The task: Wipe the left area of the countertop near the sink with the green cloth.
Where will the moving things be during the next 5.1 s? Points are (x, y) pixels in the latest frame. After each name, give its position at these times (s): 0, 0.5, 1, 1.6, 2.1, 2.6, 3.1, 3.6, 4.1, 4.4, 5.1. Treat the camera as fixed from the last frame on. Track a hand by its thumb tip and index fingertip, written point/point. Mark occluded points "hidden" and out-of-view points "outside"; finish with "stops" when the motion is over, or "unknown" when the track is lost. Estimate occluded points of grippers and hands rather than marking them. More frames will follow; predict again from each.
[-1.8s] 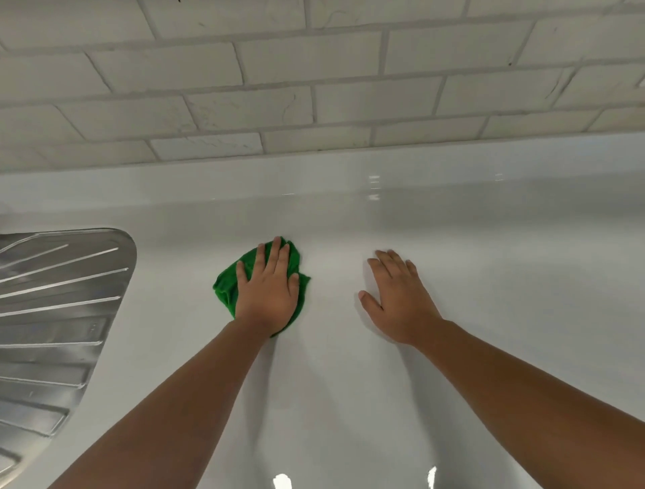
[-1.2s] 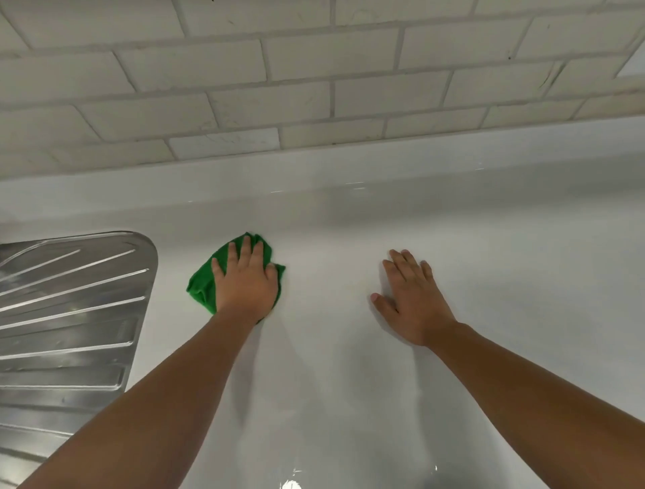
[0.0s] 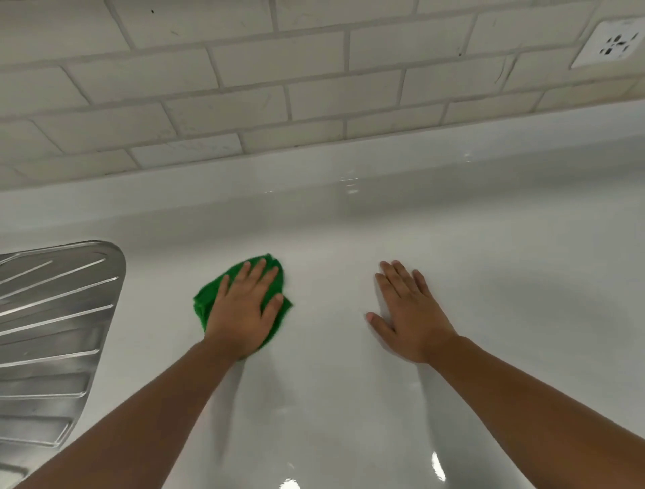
green cloth: (243, 300) (326, 335) (297, 339) (234, 234) (212, 230) (154, 257) (206, 264) (193, 292) (137, 404) outside outside
left hand: (280, 295)/(274, 269) (363, 339)/(358, 301) (199, 332)/(189, 309) (148, 297)/(152, 282) (120, 270)/(127, 256) (92, 274)/(91, 259) (143, 271)/(145, 254) (218, 289)/(212, 259) (173, 403)/(168, 358) outside/(152, 459) outside/(180, 464)
right hand: (371, 310)/(379, 271) (374, 293)/(374, 263) (256, 355)/(268, 306) (204, 235)/(219, 210) (181, 233)/(194, 207) (123, 271)/(126, 243) (172, 270)/(186, 240) (226, 305)/(229, 278) (227, 400)/(247, 343) outside/(239, 416) outside/(334, 439)

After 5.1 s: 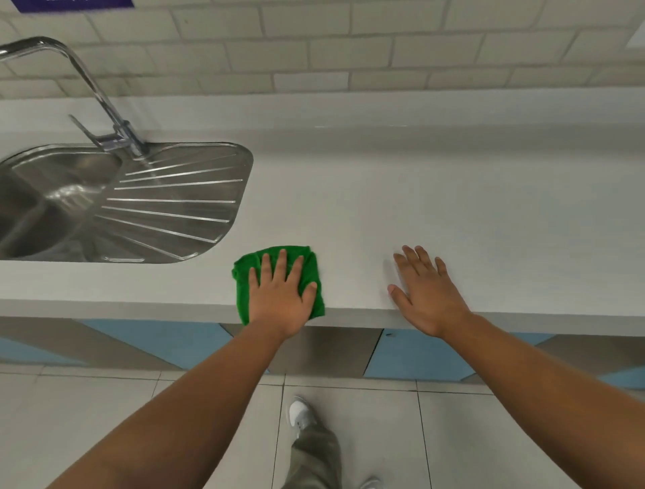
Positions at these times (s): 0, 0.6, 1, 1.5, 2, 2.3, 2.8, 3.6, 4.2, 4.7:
green cloth: (278, 284) (285, 282) (393, 275) (367, 225) (382, 207) (375, 169) (368, 171) (414, 143) (472, 147) (471, 144)
left hand: (311, 282)/(297, 255) (313, 278)/(300, 254) (430, 279)/(413, 250) (398, 224)/(382, 204) (409, 210)/(400, 191) (412, 165)/(386, 153) (390, 171)/(384, 159) (441, 135)/(422, 125) (497, 144)/(486, 131) (497, 140)/(485, 126)
right hand: (393, 283)/(399, 251) (444, 294)/(452, 261) (471, 279)/(475, 254) (488, 256)/(496, 233) (473, 206)/(476, 193) (461, 190)/(463, 179) (456, 167)/(460, 160) (502, 145)/(498, 140) (525, 144)/(512, 140) (527, 143)/(512, 140)

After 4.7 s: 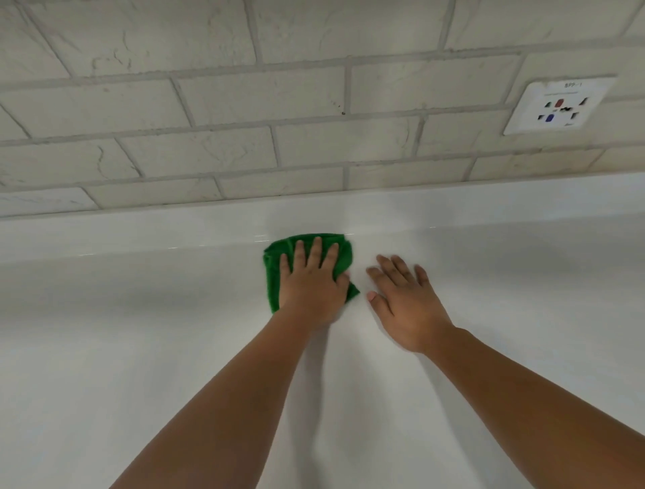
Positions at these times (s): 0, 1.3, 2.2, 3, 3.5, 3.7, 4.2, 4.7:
green cloth: (309, 273) (105, 351) (206, 250) (244, 352) (91, 433) (159, 480) outside outside
left hand: (344, 269)/(332, 241) (134, 329)/(128, 308) (210, 231)/(182, 226) (265, 346)/(267, 313) (150, 415)/(131, 374) (213, 484)/(205, 417) outside outside
right hand: (373, 292)/(370, 265) (288, 343)/(306, 304) (316, 299)/(321, 272) (348, 382)/(356, 333) outside/(389, 452) outside outside outside

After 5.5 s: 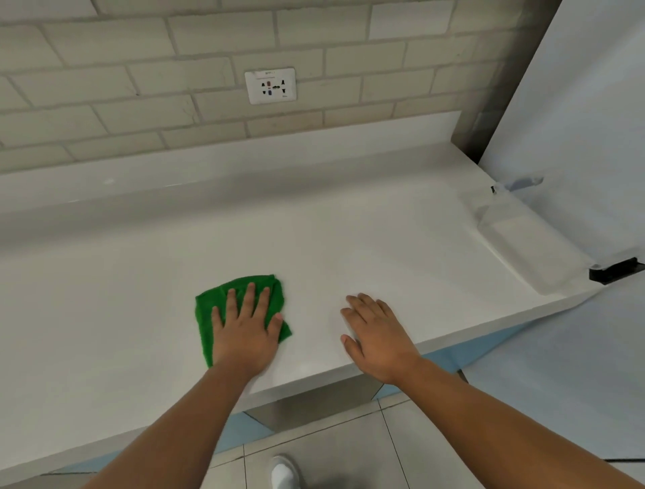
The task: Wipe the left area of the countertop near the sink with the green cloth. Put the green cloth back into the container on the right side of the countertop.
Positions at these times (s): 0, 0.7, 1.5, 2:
green cloth: (241, 318) (251, 328) (439, 164) (551, 233)
left hand: (278, 310)/(264, 285) (243, 342)/(247, 294) (430, 156)/(429, 147) (555, 217)/(549, 212)
right hand: (345, 333)/(344, 305) (257, 335)/(283, 306) (456, 150)/(467, 139) (579, 226)/(589, 220)

